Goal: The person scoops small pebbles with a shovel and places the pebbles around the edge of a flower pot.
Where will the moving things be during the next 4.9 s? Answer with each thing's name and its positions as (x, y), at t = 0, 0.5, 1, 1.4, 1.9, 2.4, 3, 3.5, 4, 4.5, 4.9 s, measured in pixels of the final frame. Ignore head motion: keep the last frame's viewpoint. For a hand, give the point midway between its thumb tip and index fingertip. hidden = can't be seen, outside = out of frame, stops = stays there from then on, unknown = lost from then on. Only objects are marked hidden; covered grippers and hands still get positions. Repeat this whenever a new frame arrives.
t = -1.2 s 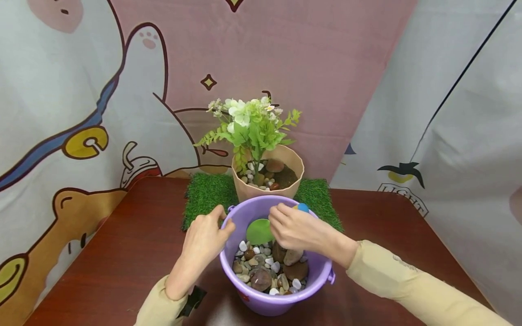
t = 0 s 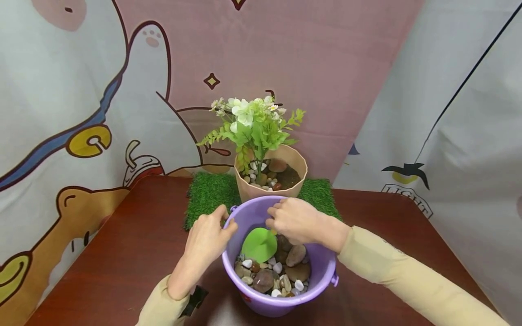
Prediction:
green toy shovel with yellow handle: (263, 242) (266, 254) (267, 256) (267, 255) (272, 255) (279, 242) (288, 218) (305, 196) (320, 178) (323, 171) (323, 166)
scoopful of small mixed pebbles: hidden (252, 273) (251, 273) (250, 272) (251, 269) (255, 251) (265, 220) (282, 192) (298, 175) (302, 168) (296, 170)
right hand: (284, 227) (287, 245) (286, 247) (286, 248) (294, 244) (305, 232) (317, 215) (334, 196) (346, 179) (348, 171) (352, 166)

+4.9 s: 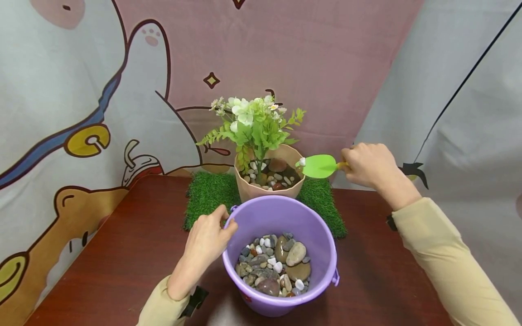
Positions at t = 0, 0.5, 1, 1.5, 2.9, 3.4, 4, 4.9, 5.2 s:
green toy shovel with yellow handle: (324, 166) (322, 160) (317, 163) (305, 184) (285, 243) (294, 241) (278, 252) (271, 248) (269, 246)
scoopful of small mixed pebbles: (296, 169) (281, 180) stops
large beige oval stone: (296, 254) (296, 254) (296, 254) (296, 254) (292, 259) (285, 269) (248, 265) (246, 254) (242, 254)
right hand: (353, 166) (353, 160) (353, 166) (342, 178) (299, 232) (302, 218) (298, 231) stops

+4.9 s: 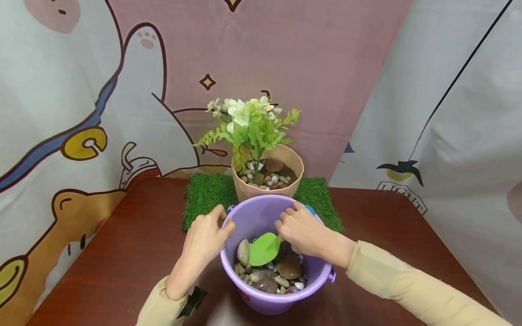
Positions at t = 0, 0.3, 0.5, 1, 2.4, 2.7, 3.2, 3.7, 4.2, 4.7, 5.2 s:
green toy shovel with yellow handle: (268, 246) (267, 244) (266, 247) (266, 241) (312, 176) (316, 171) (321, 163) (321, 159) (316, 165) (298, 187) (283, 210)
large beige oval stone: (244, 253) (240, 253) (239, 256) (240, 245) (289, 168) (293, 164) (300, 156) (287, 169) stops
right hand: (293, 232) (294, 231) (288, 234) (291, 229) (342, 176) (343, 171) (350, 168) (353, 165) (350, 168) (333, 182) (313, 203)

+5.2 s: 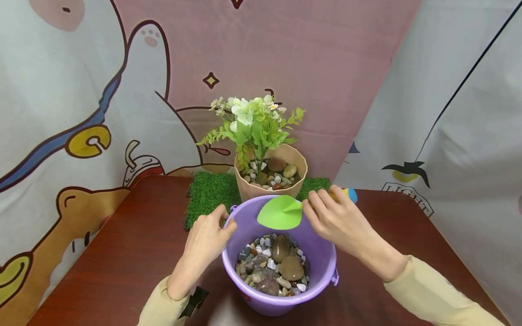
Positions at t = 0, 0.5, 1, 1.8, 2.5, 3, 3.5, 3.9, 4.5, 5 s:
green toy shovel with yellow handle: (286, 211) (274, 230) (268, 231) (268, 232) (269, 236) (272, 241) (272, 240) (267, 242) (266, 247) (282, 222)
small dark gray pebble: hidden hidden hidden hidden (258, 251) (256, 251) (253, 248) (243, 249) (238, 254) (254, 222)
right hand: (317, 204) (291, 224) (289, 236) (288, 229) (293, 226) (298, 236) (294, 236) (292, 238) (297, 239) (319, 220)

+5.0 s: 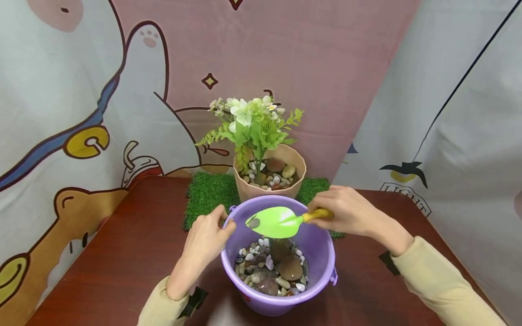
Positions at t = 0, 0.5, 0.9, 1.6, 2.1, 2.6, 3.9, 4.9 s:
green toy shovel with yellow handle: (281, 222) (306, 180) (299, 167) (293, 161) (296, 170) (295, 211) (292, 242) (277, 258)
small dark gray pebble: (254, 223) (280, 174) (278, 162) hidden hidden hidden hidden hidden
large flat brown stone: (290, 267) (290, 267) (290, 267) (290, 267) (290, 267) (290, 267) (285, 278) (260, 279)
right hand: (318, 221) (334, 184) (324, 171) (319, 165) (328, 174) (323, 194) (301, 219) (291, 239)

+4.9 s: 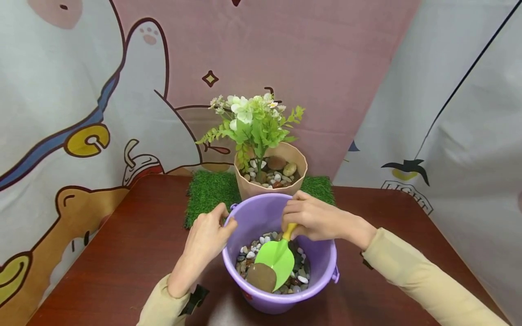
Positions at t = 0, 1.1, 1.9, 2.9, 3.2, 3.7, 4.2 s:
green toy shovel with yellow handle: (278, 256) (298, 175) (294, 167) (277, 227) (277, 235) (274, 245) (274, 245)
large flat brown stone: (261, 277) (275, 181) (269, 185) stops
left hand: (234, 222) (234, 223) (235, 223) (235, 223) (235, 222) (235, 222) (242, 176)
right hand: (293, 237) (325, 169) (327, 161) (307, 217) (307, 226) (305, 218) (311, 168)

